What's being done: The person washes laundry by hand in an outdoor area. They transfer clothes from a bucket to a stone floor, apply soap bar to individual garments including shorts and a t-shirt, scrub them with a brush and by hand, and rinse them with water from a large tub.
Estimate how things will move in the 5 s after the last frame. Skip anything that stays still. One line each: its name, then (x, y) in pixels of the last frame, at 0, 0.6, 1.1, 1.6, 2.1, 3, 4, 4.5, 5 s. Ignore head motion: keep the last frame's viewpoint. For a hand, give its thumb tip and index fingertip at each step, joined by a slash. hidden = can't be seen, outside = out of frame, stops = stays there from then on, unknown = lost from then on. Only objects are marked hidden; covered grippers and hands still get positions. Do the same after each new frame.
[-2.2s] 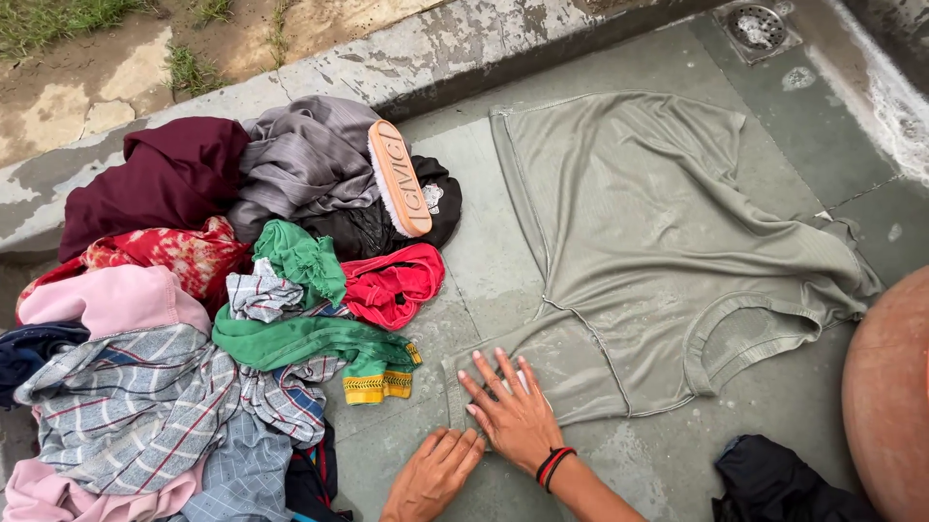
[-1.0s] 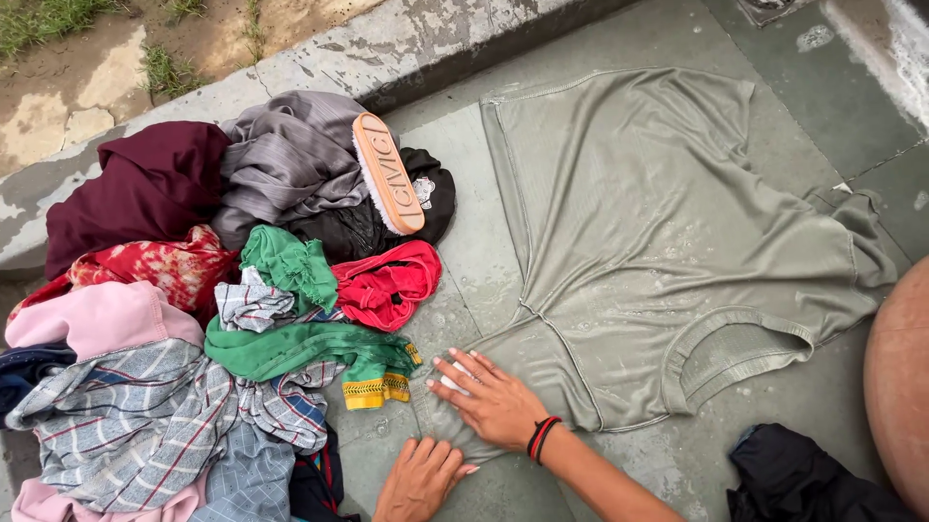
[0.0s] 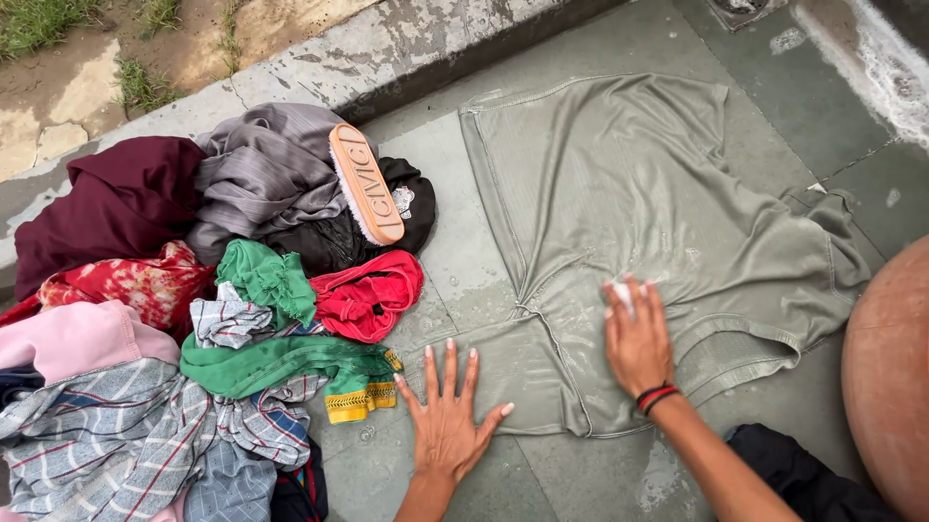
grey-green t-shirt: (639, 246) (622, 229) (636, 271) (630, 284) (585, 318) (572, 333) (538, 333) (540, 333) (583, 333)
white soap bar: (626, 296) (653, 300) (538, 350) (501, 373) (600, 297) (685, 314) (504, 395) (666, 318) (709, 327)
left hand: (513, 412)/(477, 354) (539, 427)/(545, 392) (438, 476)/(448, 455) (497, 465)/(497, 416) (455, 482)/(459, 472) (520, 392)/(514, 351) (416, 394)/(422, 356) (467, 389)/(459, 346) (547, 368)/(543, 323)
right hand: (611, 319)/(609, 290) (668, 292)/(664, 284) (544, 380)/(520, 346) (514, 368)/(509, 341) (576, 322)/(572, 293) (665, 348)/(658, 313) (504, 405)/(498, 369) (657, 326)/(651, 283) unknown

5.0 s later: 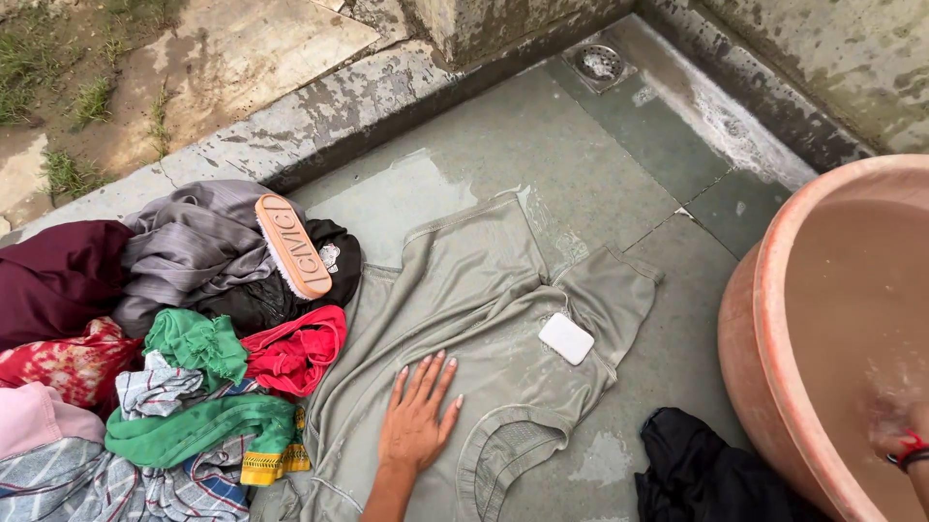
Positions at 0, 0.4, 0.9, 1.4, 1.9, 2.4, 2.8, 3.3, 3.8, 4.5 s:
grey-green t-shirt: (464, 355) (464, 355) (452, 350) (446, 354) (445, 349) (448, 353) (458, 349) (450, 355) (433, 360) (434, 367)
white soap bar: (566, 338) (566, 338) (572, 282) (539, 351) (454, 395) (491, 338) (665, 300) (533, 359) (501, 410) (501, 282)
left hand: (461, 402)/(454, 360) (497, 389)/(483, 346) (420, 466)/(406, 422) (405, 466)/(397, 423) (395, 468)/(385, 426) (399, 466)/(393, 426) (482, 457)/(459, 405) (506, 463)/(500, 455) (510, 489)/(486, 472) (502, 501)/(485, 491)

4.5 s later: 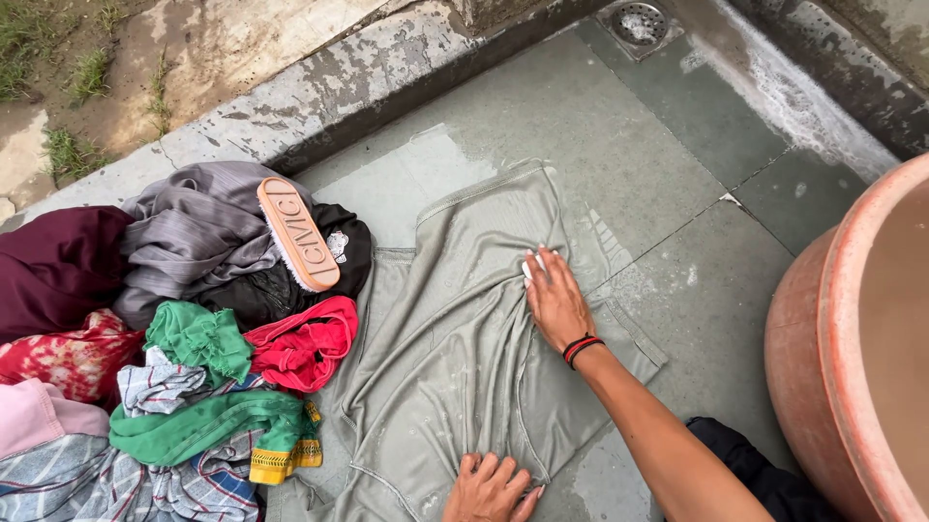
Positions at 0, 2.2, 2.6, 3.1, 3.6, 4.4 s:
grey-green t-shirt: (464, 355) (555, 380) (548, 388) (553, 388) (547, 383) (534, 374)
white soap bar: (537, 270) (580, 294) (472, 376) (439, 442) (439, 446) (594, 242)
left hand: (536, 491)/(518, 480) (489, 456)/(472, 445) (491, 466)/(470, 477) (491, 477)/(474, 487) (486, 489)/(475, 500) (453, 365)/(427, 327)
right hand: (524, 292)/(518, 259) (563, 305)/(569, 279) (462, 404)/(437, 383) (437, 446)/(411, 429) (443, 457)/(413, 465) (583, 253)/(586, 229)

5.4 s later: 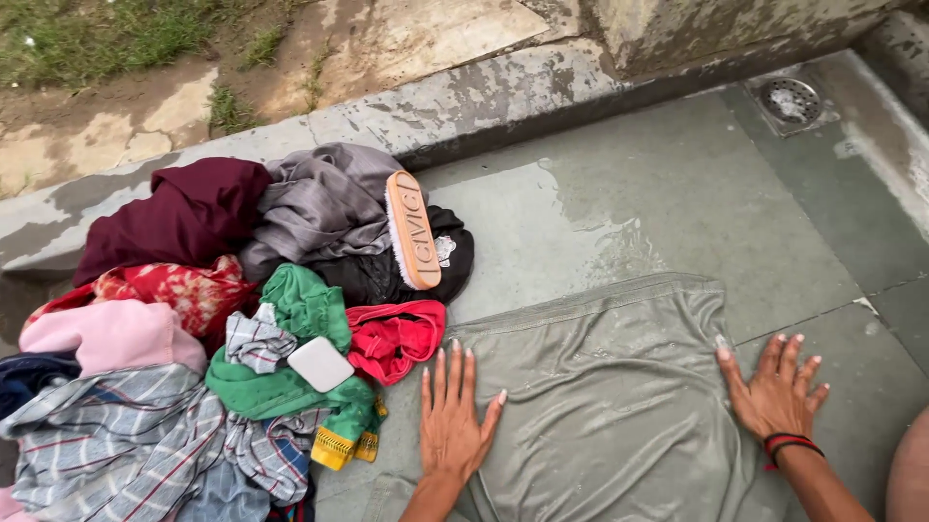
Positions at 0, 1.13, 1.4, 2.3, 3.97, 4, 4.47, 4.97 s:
grey-green t-shirt: (588, 435) (662, 500) (612, 418) (650, 341) (670, 338) (672, 338) (656, 320) (656, 320)
left hand: (501, 394)/(466, 349) (579, 489)/(571, 482) (511, 282)/(520, 247) (578, 398)/(587, 348) unknown
right hand: (704, 360)/(750, 323) (622, 472)/(626, 460) (760, 317)/(758, 303) (625, 413)/(633, 363) (563, 417)/(557, 373) (589, 390)/(586, 347) outside outside

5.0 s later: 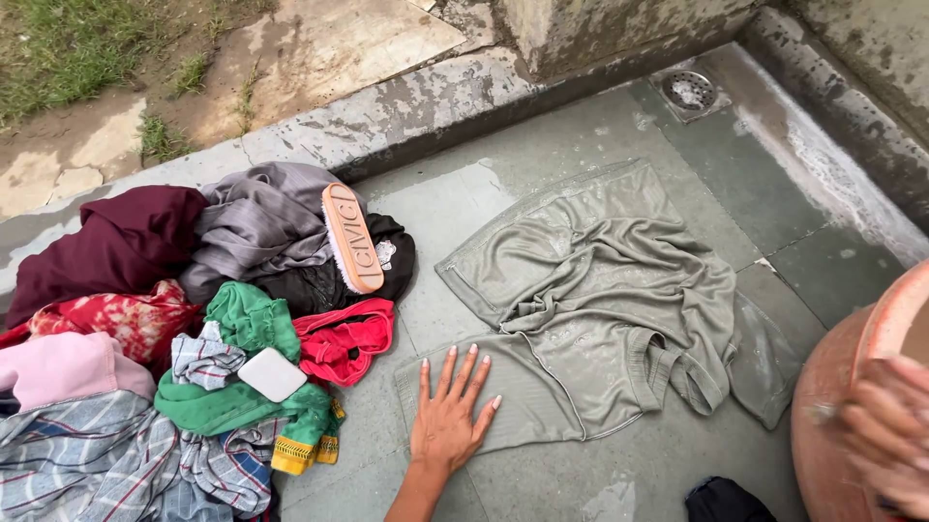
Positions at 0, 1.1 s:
peach scrub brush: (351, 238) (427, 359)
left hand: (496, 403)/(485, 357) (424, 501)/(428, 473)
right hand: (824, 349)/(847, 400) (411, 379)/(434, 309)

